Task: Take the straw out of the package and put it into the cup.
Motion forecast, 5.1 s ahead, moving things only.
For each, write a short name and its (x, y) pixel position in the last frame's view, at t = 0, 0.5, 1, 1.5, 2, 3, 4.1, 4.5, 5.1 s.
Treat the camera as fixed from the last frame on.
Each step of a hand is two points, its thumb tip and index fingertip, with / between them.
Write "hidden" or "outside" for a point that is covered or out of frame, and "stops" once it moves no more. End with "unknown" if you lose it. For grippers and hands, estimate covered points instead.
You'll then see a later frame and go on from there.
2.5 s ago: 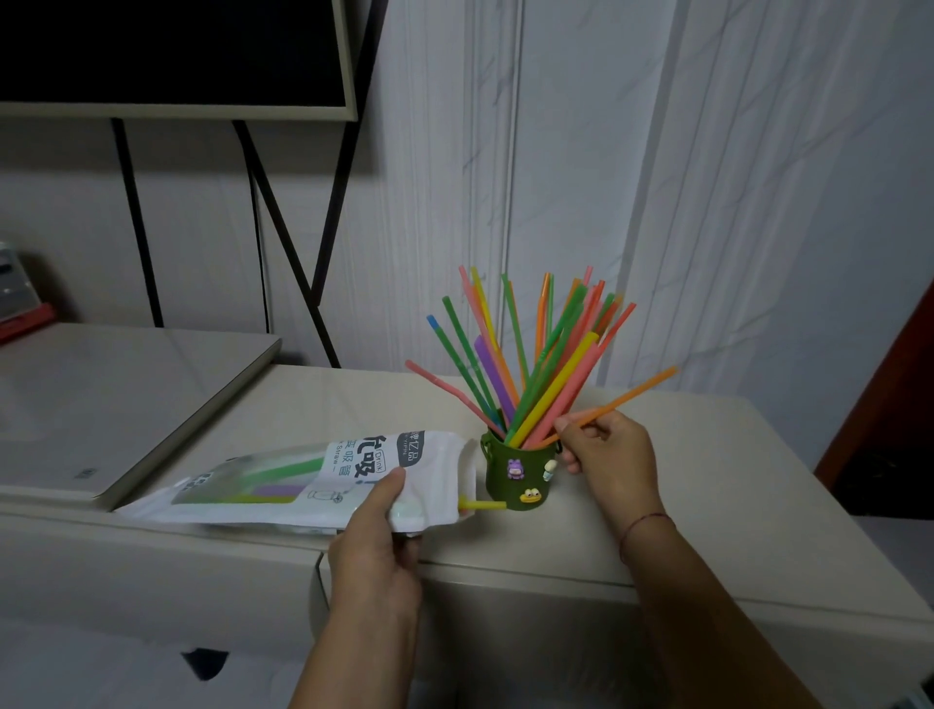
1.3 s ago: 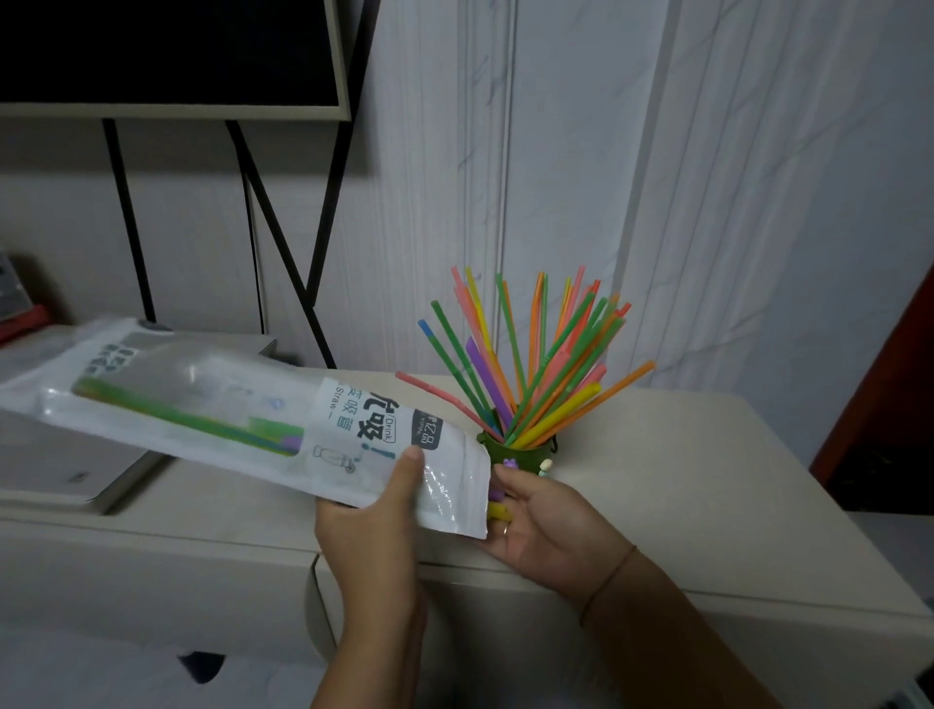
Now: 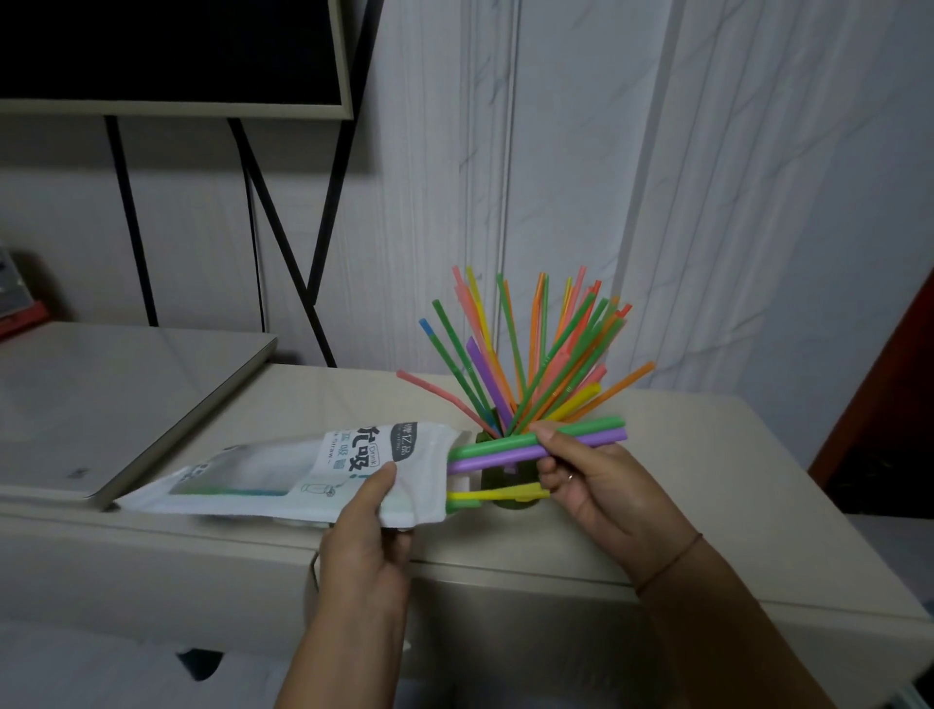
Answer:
white plastic straw package: (299, 477) (307, 478) (320, 479) (319, 478) (304, 478) (287, 474) (297, 477) (277, 484) (266, 491)
thick green and purple straws: (525, 444) (623, 414) (577, 413) (563, 415) (545, 405) stops
bunch of yellow and green straws: (416, 497) (417, 499) (426, 500) (428, 501) (423, 489) (404, 475) (479, 460) (523, 448) (633, 417)
left hand: (400, 462)/(378, 453) (399, 461)/(379, 457) (410, 462)/(387, 456) (410, 461)/(385, 450) (394, 457)/(370, 451) (392, 454)/(368, 447) (394, 458)/(369, 455) (382, 462)/(353, 458) (370, 463)/(344, 459)
right hand: (535, 429)/(528, 430) (605, 400)/(598, 398) (542, 420)/(541, 424) (555, 402)/(553, 411) (549, 444)/(547, 463) (514, 455)/(502, 456) (510, 434)/(496, 435) (525, 432)/(511, 432) (620, 399)/(612, 402)

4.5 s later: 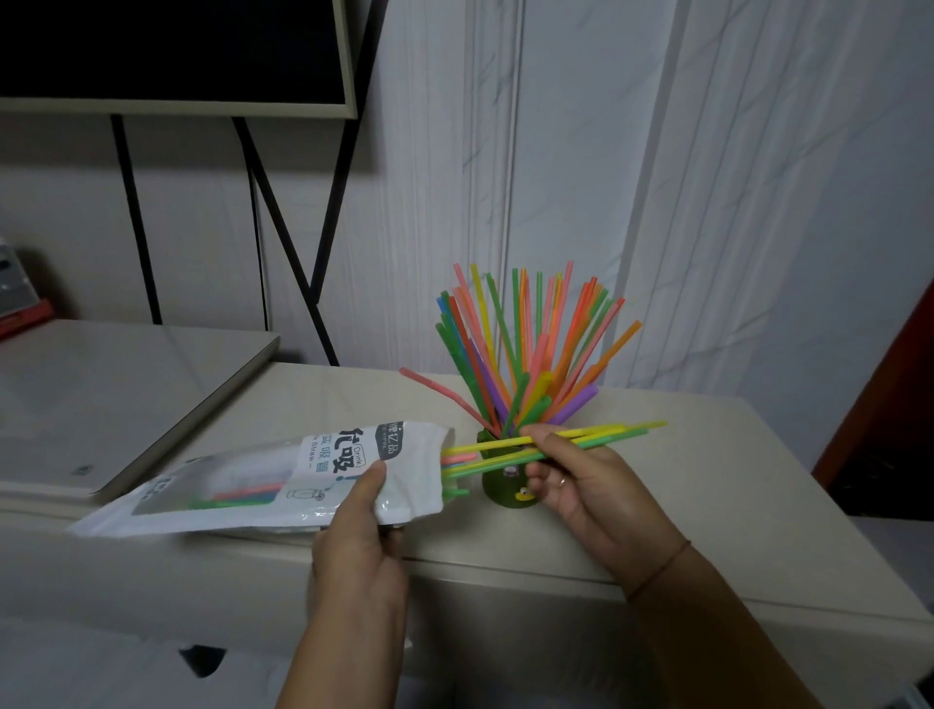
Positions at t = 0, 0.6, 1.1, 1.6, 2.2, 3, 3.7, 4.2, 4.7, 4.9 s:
white plastic straw package: (280, 482) (269, 489) (279, 487) (280, 484) (269, 431) (260, 484) (279, 480) (296, 474) (276, 483) (275, 484)
bunch of yellow and green straws: (525, 447) (636, 417) (627, 398) (587, 394) (589, 385) stops
bunch of pink, blue and green straws: (314, 485) (311, 492) (320, 490) (320, 491) (305, 447) (426, 473) (502, 453) (527, 436) (575, 422) (600, 414)
left hand: (384, 461)/(355, 457) (373, 462)/(347, 458) (381, 460)/(354, 458) (383, 461)/(355, 459) (402, 444)/(362, 434) (370, 457)/(347, 449) (384, 461)/(354, 454) (403, 460)/(377, 452) (383, 460)/(355, 454) (377, 461)/(350, 456)
right hand: (528, 432)/(514, 432) (623, 399)/(615, 402) (591, 396)/(582, 403) (538, 413)/(543, 415) (477, 450)/(456, 464) (540, 439)/(534, 439) (524, 433)/(518, 429) (488, 435)/(476, 431) (552, 409)/(539, 414) (584, 400)/(575, 405)

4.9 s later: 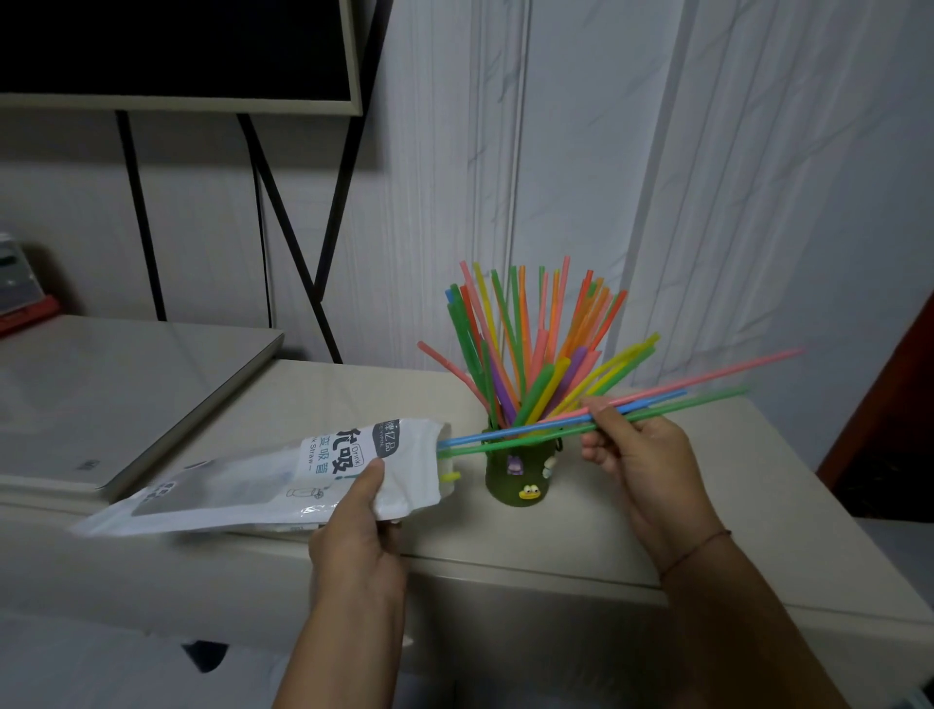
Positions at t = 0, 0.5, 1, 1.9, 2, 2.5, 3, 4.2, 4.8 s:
white plastic straw package: (280, 479) (298, 473) (277, 469) (272, 479) (272, 479) (278, 480) (282, 480) (257, 406) (258, 422)
bunch of pink, blue and green straws: (606, 412) (611, 408) (605, 406) (654, 406) (681, 402) (709, 384) (599, 386) (600, 395) (600, 395)
yellow and orange straws: hidden hidden hidden hidden hidden hidden hidden (249, 423) (308, 451)
green straw: hidden hidden hidden hidden hidden hidden hidden (113, 378) (112, 411)
left hand: (382, 458)/(354, 453) (398, 463)/(371, 454) (392, 460)/(363, 451) (381, 462)/(351, 454) (385, 463)/(356, 454) (386, 463)/(359, 456) (390, 463)/(363, 455) (406, 433)/(366, 420) (401, 436)/(370, 426)
right hand: (590, 398)/(581, 403) (564, 401)/(551, 410) (561, 405)/(545, 410) (609, 393)/(599, 397) (623, 390)/(613, 396) (640, 378)/(632, 388) (535, 413)/(537, 426) (473, 466)/(444, 486) (481, 470)/(476, 465)

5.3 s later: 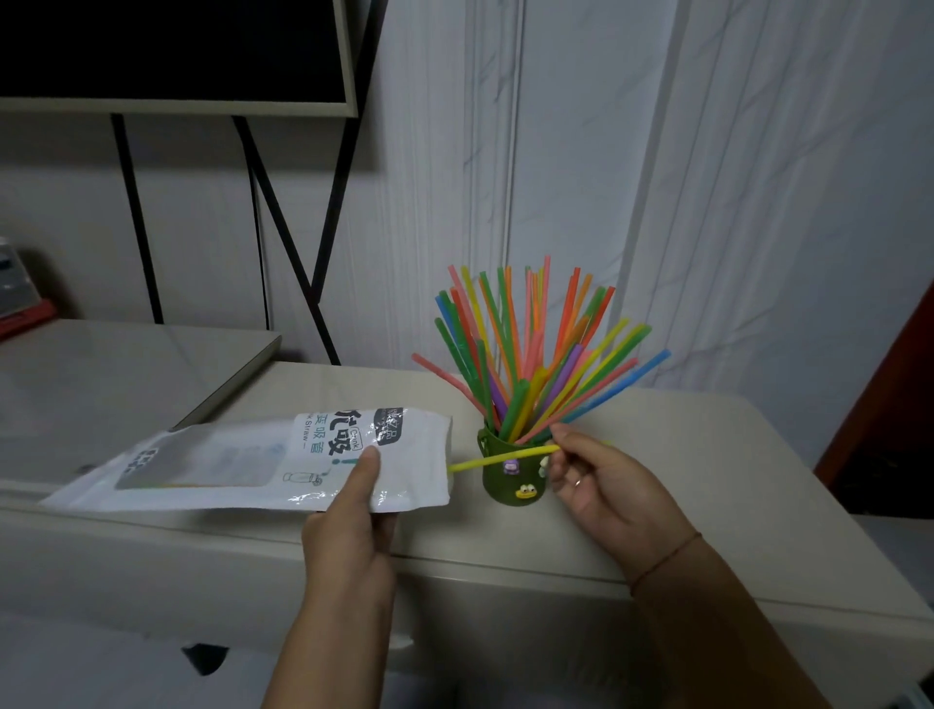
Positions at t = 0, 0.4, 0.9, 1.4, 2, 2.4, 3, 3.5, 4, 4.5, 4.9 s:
white plastic straw package: (270, 462) (299, 454) (324, 438) (302, 450) (272, 468) (290, 465) (317, 468) (320, 459) (307, 456) (246, 397) (262, 418)
yellow and orange straws: (423, 472) (417, 469) (381, 459) (386, 465) (461, 455) (537, 436) (673, 399) (600, 393) (582, 397) stops
green straw: (159, 417) (195, 418) (235, 419) (217, 452) (209, 490) (223, 487) (243, 483) (231, 480) (227, 463) (195, 397) (207, 416)
left hand: (380, 449)/(356, 436) (408, 438)/(387, 425) (411, 439)/(397, 427) (392, 442)/(376, 436) (363, 448)/(344, 441) (380, 449)/(360, 445) (350, 456)/(354, 451) (349, 446)/(372, 447) (362, 447)/(380, 449) (380, 434)/(372, 424) (413, 454)/(389, 439)
right hand: (549, 430)/(546, 425) (479, 464)/(465, 456) (453, 513)/(435, 497) (485, 471)/(478, 470) (538, 423)/(527, 418) (535, 420)/(523, 421) (668, 378)/(657, 378) (568, 397)/(566, 411) (550, 418)/(555, 410) (471, 462)/(439, 474) (462, 464)/(433, 468)

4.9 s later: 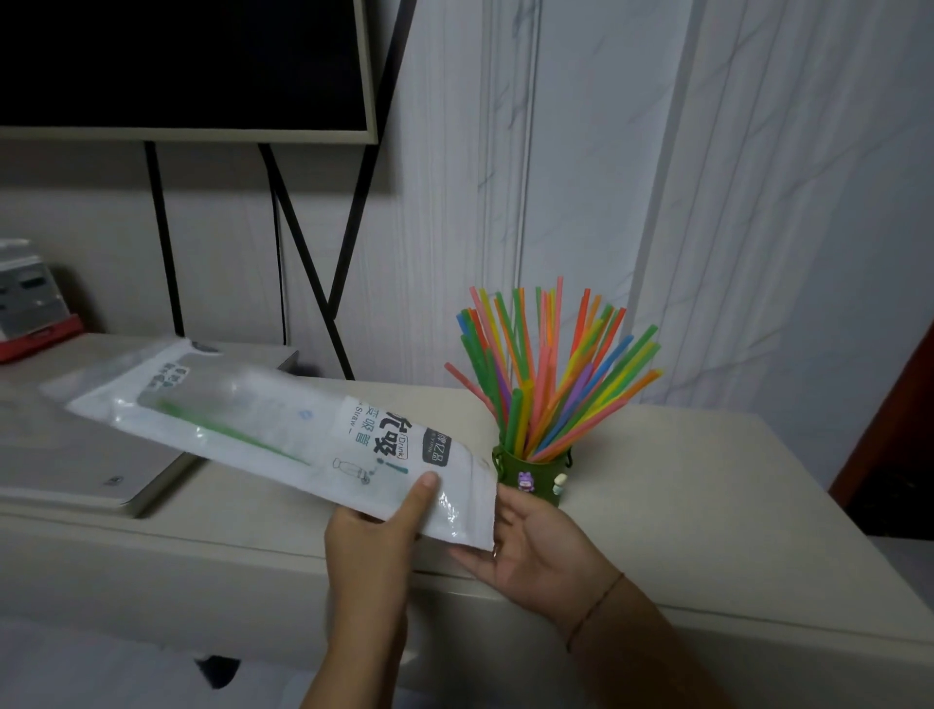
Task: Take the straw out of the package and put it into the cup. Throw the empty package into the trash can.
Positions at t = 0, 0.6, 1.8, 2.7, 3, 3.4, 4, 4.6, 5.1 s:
white plastic straw package: (289, 436) (277, 442) (265, 477) (324, 477) (347, 473) (388, 469) (427, 494) (450, 523) (430, 535)
green straw: (241, 434) (250, 460) (442, 484) (613, 431) (654, 411) (607, 406) stops
left hand: (432, 472)/(409, 457) (444, 489)/(420, 462) (402, 484)/(381, 463) (429, 485)/(407, 460) (430, 483)/(411, 453) (427, 514)/(422, 450) (416, 542)/(456, 479) (422, 533)/(442, 536) (390, 522)/(406, 521)
right hand: (478, 481)/(450, 486) (482, 486)/(456, 488) (546, 461)/(538, 463) (606, 418)/(593, 422) (617, 407)/(608, 414) (559, 439)/(551, 444) (530, 494)/(544, 503) (465, 506)/(451, 509) (470, 501)/(455, 503)

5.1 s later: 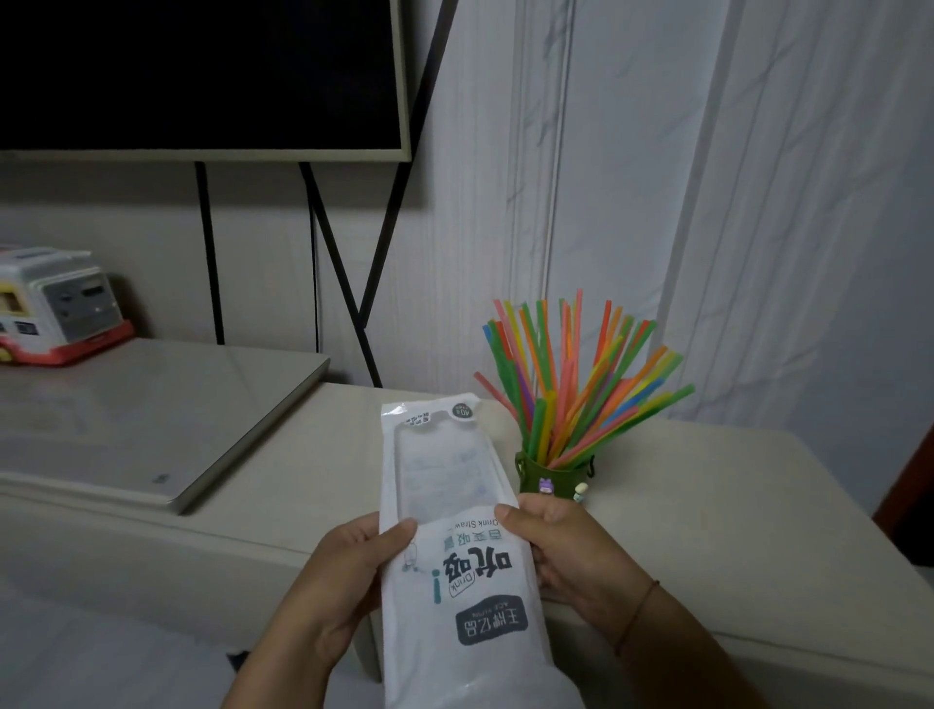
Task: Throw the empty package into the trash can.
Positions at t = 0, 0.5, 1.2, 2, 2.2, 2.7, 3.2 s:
white plastic straw package: (457, 544) (465, 594) (482, 563) outside outside outside outside
left hand: (418, 529)/(433, 529) (403, 547)/(420, 531) (440, 543)/(453, 522) outside outside outside outside
right hand: (497, 512)/(482, 513) (494, 517)/(471, 506) (510, 512)/(496, 498) outside outside outside outside

